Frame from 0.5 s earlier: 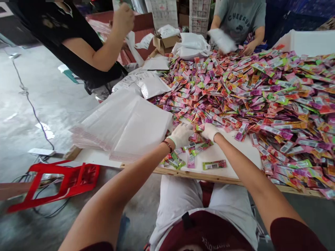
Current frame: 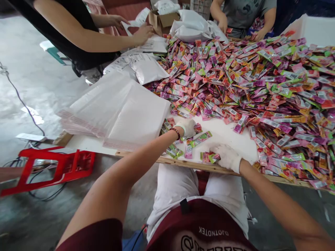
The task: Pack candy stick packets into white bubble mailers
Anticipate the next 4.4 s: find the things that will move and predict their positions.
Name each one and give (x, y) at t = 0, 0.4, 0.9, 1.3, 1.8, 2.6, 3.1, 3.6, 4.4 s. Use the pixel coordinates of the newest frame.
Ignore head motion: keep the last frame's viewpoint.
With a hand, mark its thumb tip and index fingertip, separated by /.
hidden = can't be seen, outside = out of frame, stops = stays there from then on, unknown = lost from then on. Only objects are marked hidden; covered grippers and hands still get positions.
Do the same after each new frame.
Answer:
bunch of candy stick packets: (202, 148) (199, 145) (205, 143) (203, 133) (218, 143) (210, 126) (210, 136) (212, 142) (220, 150)
left hand: (194, 135)/(192, 129) (189, 139)/(191, 136) (190, 148)/(193, 145) (187, 145)/(189, 139) (204, 155)/(206, 150) (202, 124)/(200, 123) (208, 126)/(210, 129) (201, 133)/(202, 132) (137, 134)/(141, 131)

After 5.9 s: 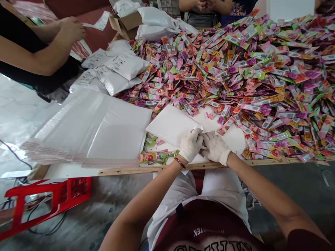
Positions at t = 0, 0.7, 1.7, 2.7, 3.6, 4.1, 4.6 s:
white bubble mailer: (175, 130) (175, 129) (192, 123) (217, 103) (192, 148) (198, 156) (196, 151)
bunch of candy stick packets: (203, 145) (200, 148) (199, 109) (221, 97) hidden hidden hidden
left hand: (199, 136)/(200, 132) (191, 139)/(192, 139) (193, 106)/(186, 111) (197, 91)/(193, 93) (208, 183)/(206, 196) (196, 194)/(199, 189) (183, 180)/(183, 188)
right hand: (202, 150)/(202, 137) (197, 146)/(200, 137) (235, 114)/(230, 115) (236, 95)/(247, 102) unknown

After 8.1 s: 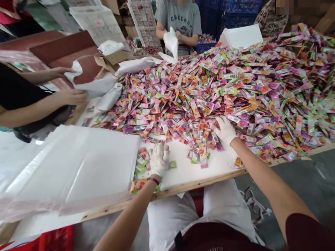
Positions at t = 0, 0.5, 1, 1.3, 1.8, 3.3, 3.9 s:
bunch of candy stick packets: (202, 150) (190, 162) (185, 163) (187, 160) (186, 160) (196, 151) (197, 141)
left hand: (167, 148)/(165, 143) (186, 172)/(183, 157) (165, 172)/(166, 171) (165, 154)/(162, 150) (164, 147)/(162, 147) (178, 162)/(171, 157) (177, 148)/(175, 144)
right hand: (211, 130)/(212, 122) (215, 155)/(211, 147) (198, 168)/(198, 165) (205, 160)/(205, 159) (203, 165)/(197, 161) (212, 153)/(216, 142) (216, 147)/(216, 145)

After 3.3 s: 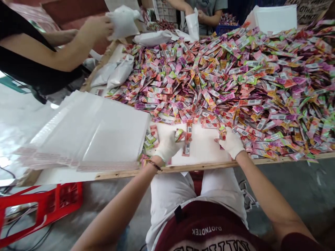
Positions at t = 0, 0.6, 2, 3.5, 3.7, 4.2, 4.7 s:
bunch of candy stick packets: (202, 136) (204, 127) (210, 142) (199, 146) (197, 144) (202, 148) (196, 146)
left hand: (184, 143)/(177, 137) (184, 130)/(183, 126) (190, 148)/(194, 145) (191, 162)/(187, 159) (183, 156)/(184, 155) (197, 159)/(200, 155) (187, 153)/(194, 151)
right hand: (218, 140)/(223, 131) (222, 135)/(223, 134) (227, 133)/(226, 133) (206, 142)/(208, 136) (207, 142)/(210, 137) (209, 141)/(210, 138) (198, 140)/(199, 133)

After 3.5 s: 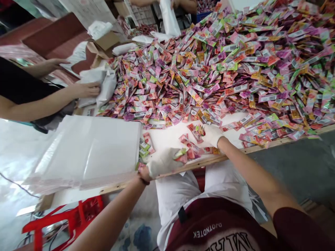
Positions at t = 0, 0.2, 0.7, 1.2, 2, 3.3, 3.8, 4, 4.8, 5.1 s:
white bubble mailer: (111, 151) (111, 151) (111, 151) (111, 151) (111, 151) (106, 150) (165, 144) (166, 144) (167, 133) (167, 131)
bunch of candy stick packets: (193, 144) (190, 143) (197, 146) (190, 145) (177, 147) (203, 132) (194, 142) (194, 148) (194, 147) (189, 146)
left hand: (184, 163)/(180, 161) (176, 159)/(177, 157) (191, 159)/(194, 153) (181, 154)/(188, 151) (160, 157)/(158, 150) (108, 172)/(114, 167) (189, 145)/(190, 146) (184, 141)/(189, 141) (187, 141)/(189, 136) (182, 141)/(183, 139)
right hand: (199, 139)/(201, 133) (200, 139)/(203, 134) (202, 137)/(203, 134) (191, 138)/(191, 132) (196, 151)/(193, 143) (200, 139)/(201, 132) (198, 147)/(196, 136) (200, 152)/(194, 140) (195, 155)/(191, 139) (190, 150)/(191, 138)

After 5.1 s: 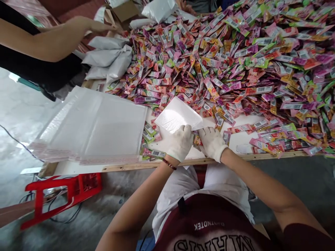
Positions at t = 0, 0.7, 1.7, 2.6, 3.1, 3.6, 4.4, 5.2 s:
white bubble mailer: (178, 120) (172, 123) (197, 109) (202, 152) (198, 150) (197, 152) (197, 143) (187, 109)
bunch of candy stick packets: (197, 140) (201, 132) (199, 90) hidden hidden hidden hidden hidden
left hand: (192, 134)/(192, 132) (200, 133)/(201, 136) (184, 92)/(179, 96) (195, 172)/(192, 185) (191, 174)/(189, 182) (183, 172)/(181, 181) (179, 168)/(182, 170) (174, 115)/(175, 103)
right hand: (198, 144)/(200, 133) (199, 134)/(196, 129) (218, 83)/(231, 83) (211, 156)/(201, 149) (195, 159)/(190, 147) (216, 184)/(215, 187) (219, 160)/(218, 164) (217, 141)/(215, 127)

